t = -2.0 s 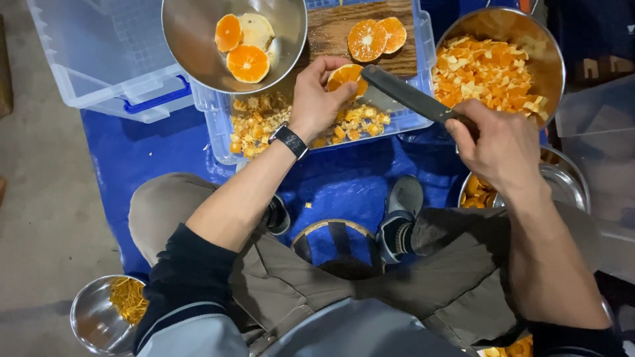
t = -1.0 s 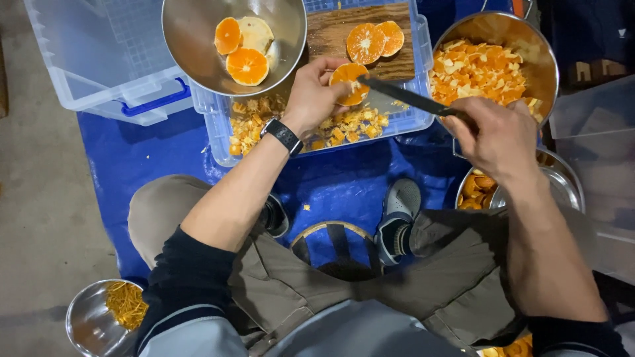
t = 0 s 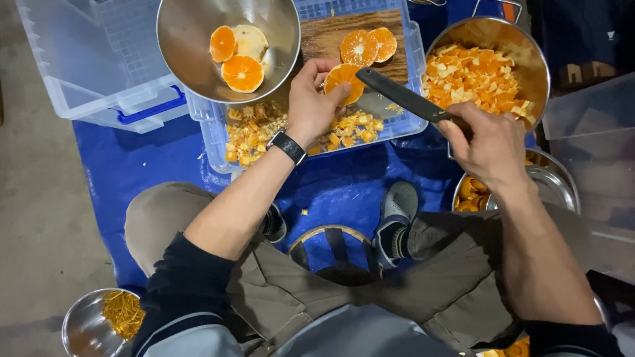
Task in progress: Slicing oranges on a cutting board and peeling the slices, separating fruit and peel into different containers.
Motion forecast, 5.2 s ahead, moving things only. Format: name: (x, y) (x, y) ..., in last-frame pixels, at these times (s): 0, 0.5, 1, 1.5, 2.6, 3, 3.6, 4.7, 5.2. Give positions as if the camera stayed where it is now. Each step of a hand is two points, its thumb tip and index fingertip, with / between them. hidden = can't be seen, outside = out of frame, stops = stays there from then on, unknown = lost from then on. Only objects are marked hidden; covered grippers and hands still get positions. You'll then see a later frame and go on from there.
dark-bladed knife: (410, 100) (413, 103) (412, 107) (404, 122) (408, 110) (407, 103) (410, 103) (412, 102) (406, 103)
large orange slice: (344, 83) (345, 81) (344, 80) (346, 79) (347, 77) (347, 78) (345, 71) stops
left hand: (346, 90)/(337, 68) (346, 84)/(333, 73) (349, 89)/(340, 68) (350, 89)/(345, 72) (351, 84)/(345, 63) (349, 85)/(344, 68) (348, 79)/(341, 62) stops
right hand: (445, 120)/(451, 117) (451, 122)/(457, 117) (448, 127)/(454, 124) (427, 146)/(422, 151) (431, 137)/(430, 134) (434, 124)/(441, 117) (438, 128)/(440, 120) (440, 121)/(447, 117) (435, 127)/(439, 120)

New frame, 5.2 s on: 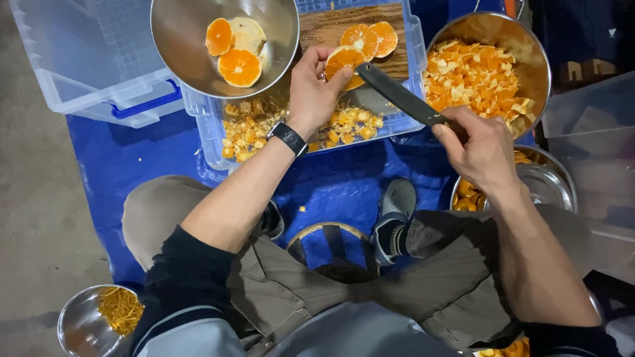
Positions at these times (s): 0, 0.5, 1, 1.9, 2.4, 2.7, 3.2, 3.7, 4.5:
dark-bladed knife: (409, 101) (407, 102) (411, 98) (404, 111) (411, 108) (419, 108) (423, 100) (418, 103) (414, 109)
right hand: (438, 126)/(441, 119) (433, 123)/(442, 117) (442, 121)/(450, 114) (431, 130)/(440, 123) (435, 125)/(446, 119) (437, 120)/(449, 115) (449, 118)/(459, 113) (444, 123)/(457, 120) (439, 139)/(438, 132)

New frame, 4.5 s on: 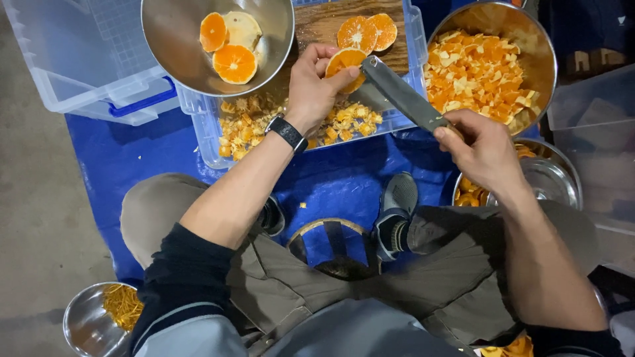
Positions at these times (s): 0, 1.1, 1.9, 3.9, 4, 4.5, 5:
dark-bladed knife: (413, 103) (430, 90) (432, 91) (438, 108) (439, 106) (431, 112) (433, 113)
large orange slice: (346, 69) (345, 69) (353, 73) (371, 40) (372, 42) (356, 55) (360, 56)
left hand: (353, 73)/(339, 55) (336, 58)/(344, 54) (347, 81)/(353, 47) (369, 41)/(359, 30) (367, 44)/(360, 31) (349, 71)/(352, 32) (354, 72)/(349, 43)
right hand: (439, 133)/(437, 126) (464, 120)/(471, 108) (465, 122)/(469, 111) (467, 137)/(472, 128) (470, 137)/(476, 128) (463, 140)/(469, 132) (462, 140)/(469, 133)

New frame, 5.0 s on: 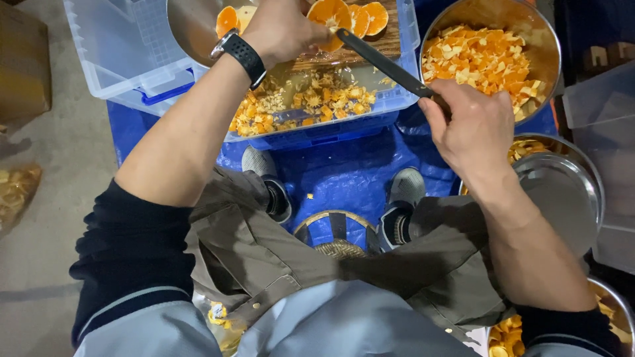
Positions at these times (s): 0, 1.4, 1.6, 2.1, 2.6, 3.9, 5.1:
dark-bladed knife: (396, 72) (406, 81) (412, 73) (410, 72) (393, 99) (421, 78) (398, 75)
large orange slice: (329, 23) (326, 40) (325, 39) (334, 27) (255, 30) stops
round orange slice: (355, 20) (355, 20) (355, 20) (355, 20) (356, 33) (239, 44) (231, 49)
orange slice with white core: hidden hidden hidden hidden hidden (353, 32) (343, 53)
left hand: (327, 40)/(323, 14) (321, 52)/(324, 24) (319, 47)/(329, 14) (329, 37)/(336, 4) (346, 37)/(362, 28) (231, 41)/(237, 23) (344, 58)/(339, 45)
right hand: (425, 98)/(433, 91) (435, 112)/(430, 108) (443, 104)/(439, 95) (443, 102)/(440, 91) (418, 122)/(409, 126) (443, 105)/(442, 100) (426, 103)/(427, 97)

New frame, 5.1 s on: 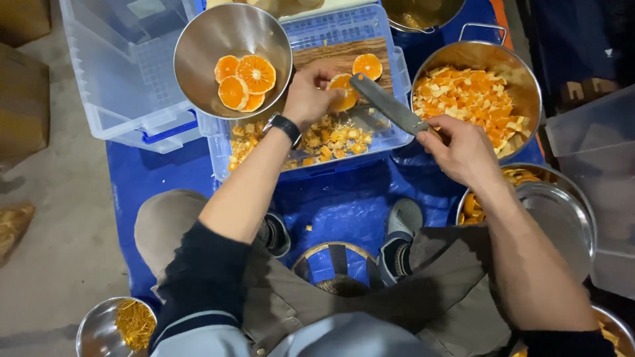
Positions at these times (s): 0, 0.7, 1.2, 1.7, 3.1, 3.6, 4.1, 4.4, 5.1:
dark-bladed knife: (395, 111) (386, 116) (385, 115) (387, 114) (382, 119) (384, 115) (379, 124) (379, 114) (389, 114)
orange slice with white core: (342, 92) (326, 107) (323, 104) (318, 99) (314, 95) stops
left hand: (341, 94)/(336, 82) (327, 114)/(326, 94) (325, 112)/(326, 93) (324, 104)/(321, 86) (318, 105)/(317, 85) (320, 99)/(316, 81) (323, 103)/(316, 85) (322, 101)/(317, 85) (320, 99)/(314, 83)
right hand: (422, 138)/(423, 130) (420, 130)/(421, 127) (416, 126)/(421, 121) (416, 129)/(420, 125) (410, 130)/(413, 125) (417, 132)/(417, 125) (402, 148)/(397, 149) (407, 134)/(409, 126) (413, 129)/(419, 122)

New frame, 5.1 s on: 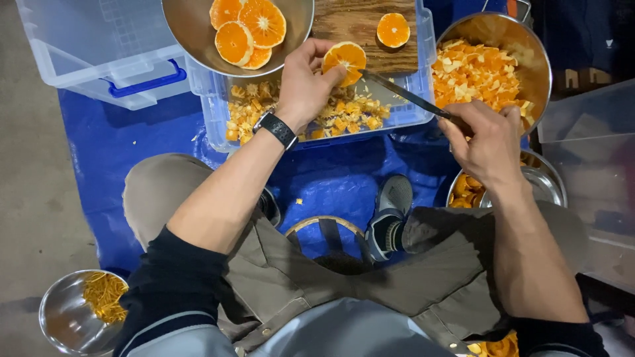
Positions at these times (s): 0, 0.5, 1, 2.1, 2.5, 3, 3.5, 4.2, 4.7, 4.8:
dark-bladed knife: (414, 99) (412, 94) (406, 96) (408, 103) (404, 113) (416, 102) (416, 104) (414, 112) (413, 110) (423, 117)
orange slice with white core: (344, 63) (347, 66) (344, 60) (346, 63) (347, 61) (358, 83) (356, 79) (357, 91) stops
left hand: (341, 72)/(337, 51) (345, 76)/(340, 54) (342, 74)/(334, 52) (344, 73)/(336, 53) (333, 60)/(336, 54) (351, 98)/(352, 62) (351, 83)/(357, 57) (354, 93)/(362, 64) stops
right hand: (439, 120)/(445, 112) (444, 121)/(446, 111) (440, 121)/(442, 115) (438, 129)/(442, 119) (437, 136)/(440, 125) (452, 131)/(453, 115) (450, 134)/(451, 120) (446, 135)/(449, 125) (443, 131)/(446, 120) (441, 131)/(445, 121)

